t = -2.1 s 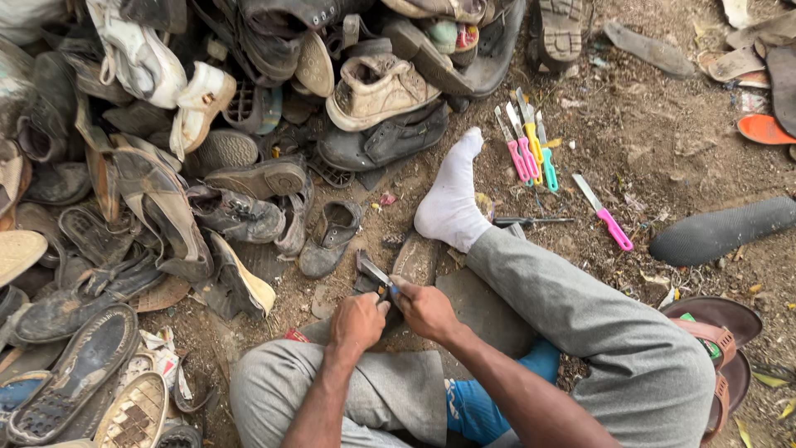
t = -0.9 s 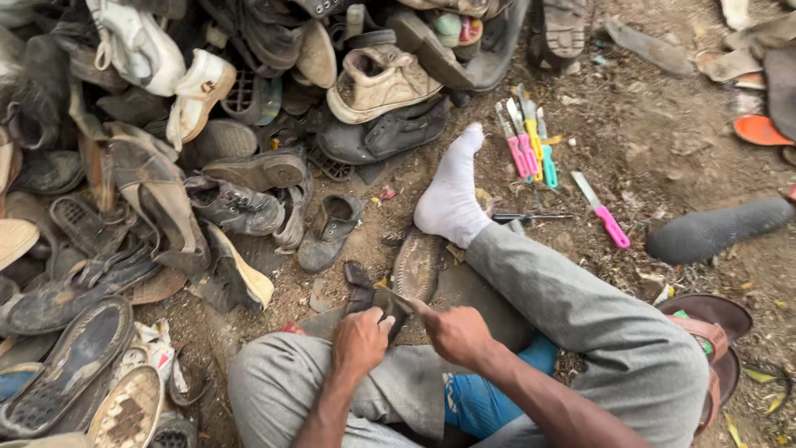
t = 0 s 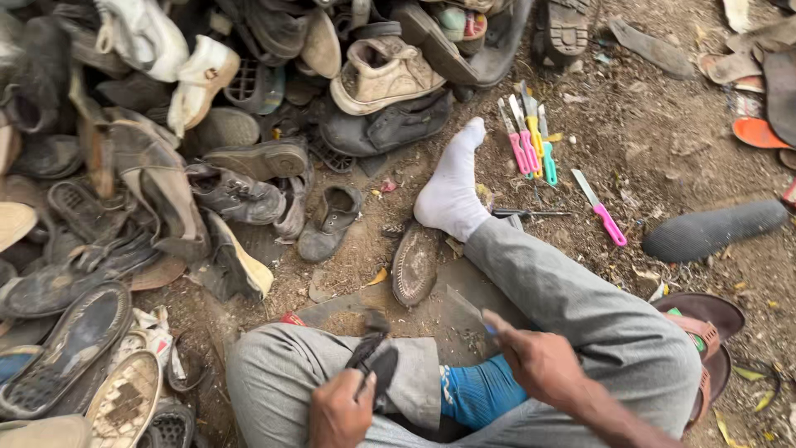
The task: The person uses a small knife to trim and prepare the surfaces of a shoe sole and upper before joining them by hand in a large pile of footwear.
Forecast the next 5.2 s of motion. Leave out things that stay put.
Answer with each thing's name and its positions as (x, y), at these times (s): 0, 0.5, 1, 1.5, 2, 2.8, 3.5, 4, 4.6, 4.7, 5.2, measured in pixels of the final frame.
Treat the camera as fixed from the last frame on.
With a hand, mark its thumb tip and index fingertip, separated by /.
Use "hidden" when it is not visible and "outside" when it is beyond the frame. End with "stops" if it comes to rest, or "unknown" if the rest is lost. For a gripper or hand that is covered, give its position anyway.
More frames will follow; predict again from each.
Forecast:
blue-handled knife: (479, 319) (446, 254) (594, 197) (513, 225) (498, 228) (497, 219) (491, 221) (481, 245) (427, 256) (423, 255) (418, 263)
dark shoe upper scrap: (373, 356) (422, 297) hidden hidden hidden hidden hidden hidden hidden hidden hidden
worn brown sole: (414, 264) (414, 264) (428, 266) (227, 287) hidden hidden hidden hidden hidden hidden hidden
small grey shoe upper: (294, 208) (294, 208) (294, 208) (294, 208) (294, 208) (294, 208) (315, 211) (400, 242) (404, 238) stops
flat dark gridded sole: (332, 156) (332, 156) (332, 156) (332, 156) (341, 168) (307, 215) hidden hidden hidden hidden hidden
left hand: (374, 376)/(359, 387) (351, 291)/(360, 292) (415, 280)/(403, 283) (191, 347)/(192, 333) (374, 170)/(350, 168) (268, 260)/(261, 245) (316, 229)/(310, 229) (403, 260)/(392, 260) (408, 248)/(399, 255) stops
right hand: (498, 354)/(478, 318) (444, 288)/(440, 272) (564, 234)/(570, 229) (505, 243)/(513, 232) (495, 242)/(502, 241) (497, 234)/(501, 225) (492, 241)/(502, 242) (484, 254)/(484, 244) (438, 275)/(439, 269) (434, 277)/(436, 268) (419, 264)/(417, 274)

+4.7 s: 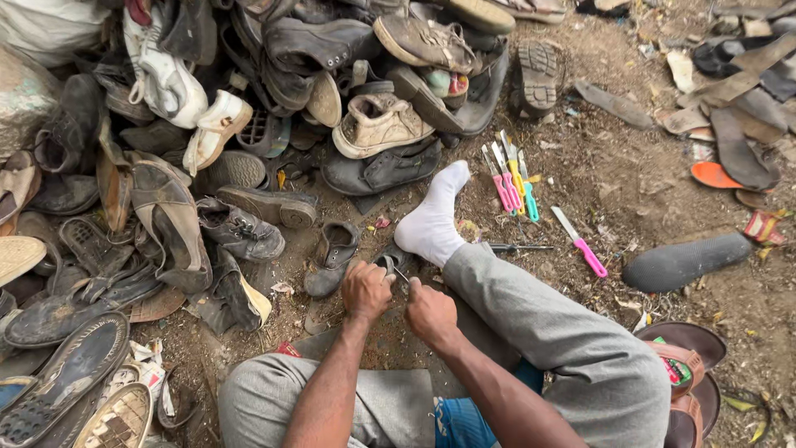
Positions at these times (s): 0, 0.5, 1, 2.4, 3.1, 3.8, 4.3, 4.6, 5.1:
blue-handled knife: (404, 279) (400, 287) (392, 290) (403, 341) (427, 317) (420, 335) (421, 303) (408, 287) (404, 306)
small grey shoe upper: (388, 264) (389, 264) (389, 261) (412, 281) (421, 272) (417, 270) (389, 258) stops
left hand: (392, 274)/(383, 282) (389, 271)/(380, 280) (388, 274)/(379, 280) (391, 266)/(401, 267) (438, 299)/(430, 297) (418, 288)/(421, 289) (396, 262)/(391, 264) (396, 260)/(387, 257) (396, 257)/(385, 264)
right hand: (415, 300)/(417, 292) (401, 288)/(399, 298) (390, 300)/(390, 311) (398, 349)/(402, 351) (422, 315)/(416, 326) (420, 342)/(414, 344) (423, 318)/(416, 319) (412, 294)/(409, 293) (407, 315)/(407, 314)

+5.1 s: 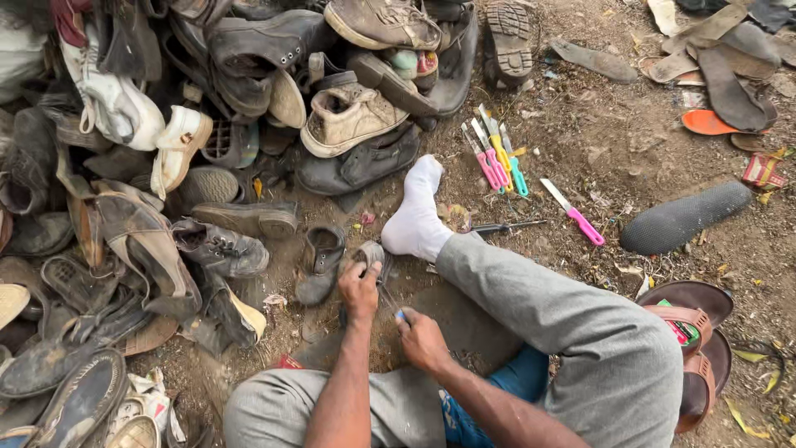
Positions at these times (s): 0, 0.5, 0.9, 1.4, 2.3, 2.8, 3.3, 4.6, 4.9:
blue-handled knife: (394, 309) (401, 290) (395, 330) (377, 331) (396, 319) (386, 316) (375, 314) (416, 307) (404, 301)
small grey shoe upper: (368, 263) (376, 273) (365, 271) (353, 269) (348, 287) (346, 292) (351, 319) (365, 295) (356, 294)
left hand: (380, 260)/(370, 268) (378, 249)/(379, 254) (355, 248)/(355, 244) (339, 247)/(346, 245) (349, 294)/(338, 289) (355, 297)/(337, 297) (352, 330)/(337, 326) (382, 308)/(365, 293) (378, 298)/(363, 295)
right hand: (397, 318)/(399, 316) (403, 294)/(402, 291) (395, 340)/(390, 342) (373, 338)/(378, 339) (394, 327)/(394, 315) (373, 297)/(367, 282) (390, 327)/(387, 324) (426, 318)/(416, 306) (420, 315)/(409, 300)

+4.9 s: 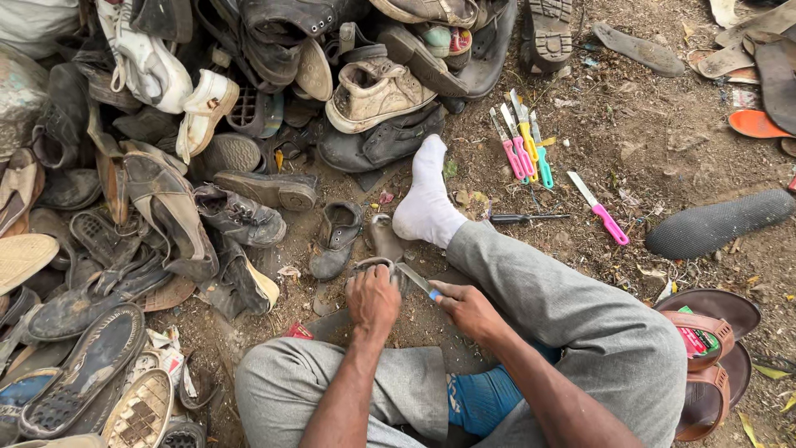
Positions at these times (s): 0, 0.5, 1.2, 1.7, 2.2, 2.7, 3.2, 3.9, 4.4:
blue-handled knife: (424, 285) (429, 292) (427, 290) (441, 262) (428, 270) (412, 295) (417, 298) (424, 302) (422, 300)
small grey shoe upper: (377, 273) (234, 264) hidden hidden hidden hidden hidden hidden hidden
small grey gridded sole: (386, 240) (386, 240) (397, 242) (333, 301) (336, 294) hidden hidden hidden hidden
black shoe with cream sole: (245, 279) (245, 279) (245, 279) (245, 279) (245, 279) (232, 270) (401, 271) (388, 304) (412, 283)
left hand: (398, 279)/(384, 274) (274, 255)/(261, 258) (393, 243)/(375, 240) (265, 299)/(264, 303) (340, 285)/(332, 289) (267, 265)/(218, 276) (417, 327)/(392, 298) (357, 271)/(363, 275) (384, 231)/(384, 240)
right hand: (439, 301)/(429, 285) (441, 303)/(427, 286) (437, 303)/(427, 286) (448, 275)/(447, 256) (437, 287)/(434, 269) (418, 302)/(412, 281) (410, 306)/(391, 311) (407, 289)/(398, 328) (423, 277)/(423, 305)

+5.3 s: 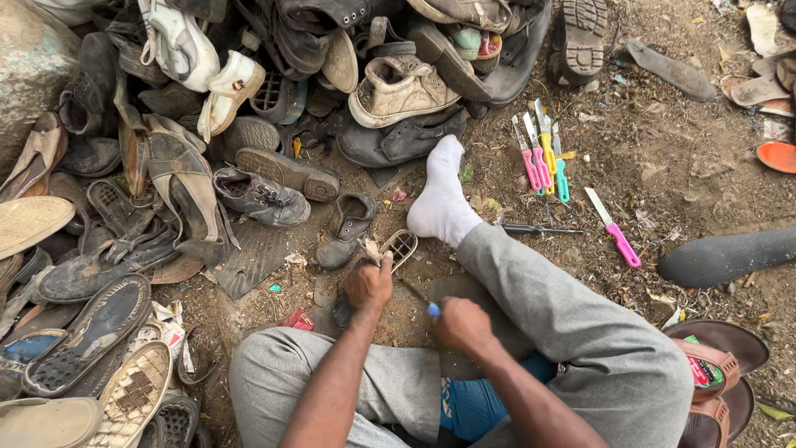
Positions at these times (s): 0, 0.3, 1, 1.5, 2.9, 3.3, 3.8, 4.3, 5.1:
blue-handled knife: (424, 302) (436, 278) (418, 270) (421, 281) (453, 270) (446, 272) (440, 270) (445, 294) (469, 286)
black shoe with cream sole: (377, 268) (385, 255) (389, 250) (389, 256) (413, 259) (413, 260) (414, 257) (410, 257) (418, 246)
left hand: (386, 258)/(382, 278) (393, 242)/(394, 263) (387, 241)/(390, 269) (384, 241)/(387, 267) (424, 251)/(419, 258) (424, 254)/(420, 260) (423, 252)/(421, 257) (418, 257)/(419, 264) (442, 253)/(431, 263)
right hand: (430, 316)/(446, 318) (444, 295)/(449, 295) (433, 288)/(423, 268) (434, 293)/(426, 274) (461, 286)/(462, 267) (452, 285)/(452, 269) (450, 300)/(445, 266) (460, 326)/(451, 293) (477, 314)/(477, 286)

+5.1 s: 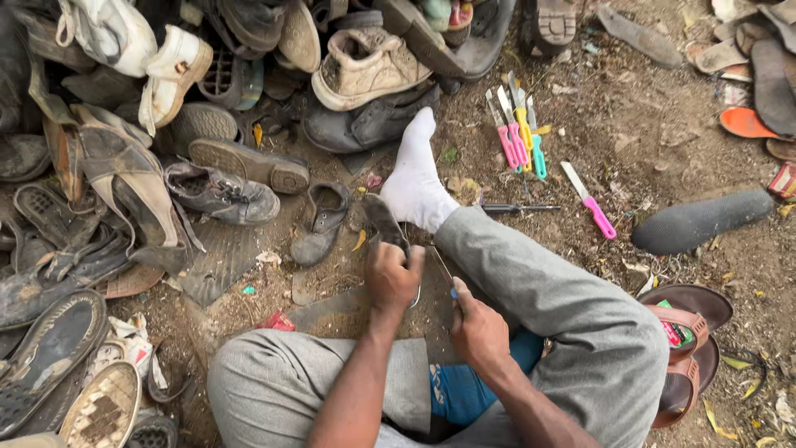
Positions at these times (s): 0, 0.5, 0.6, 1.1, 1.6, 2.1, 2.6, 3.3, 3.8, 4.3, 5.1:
blue-handled knife: (448, 280) (433, 283) (429, 282) (412, 268) (414, 277) (419, 287) (447, 330) (463, 305) (409, 262) (393, 257) (379, 249)
black shoe with cream sole: (391, 243) (388, 247) (386, 244) (384, 241) (382, 240) (391, 247) (402, 252) (387, 257) (386, 258) (375, 255) (367, 256)
left hand: (417, 248)/(406, 259) (398, 255)/(400, 271) (396, 254)/(398, 268) (395, 255)/(399, 266) (397, 256)/(400, 266) (397, 256)/(403, 267) (387, 251)/(382, 247) (375, 254)/(369, 244) (383, 237)/(364, 239) (367, 241)/(369, 253) (361, 251)/(358, 264)
right hand: (458, 308)/(456, 279) (445, 306)/(443, 282) (441, 306)/(437, 280) (433, 291)/(427, 277) (429, 289)/(430, 283) (435, 315)/(429, 282) (463, 350)/(456, 327) (474, 324)/(475, 306) (416, 276)/(416, 255) (401, 271)/(397, 250) (397, 264)/(385, 238)

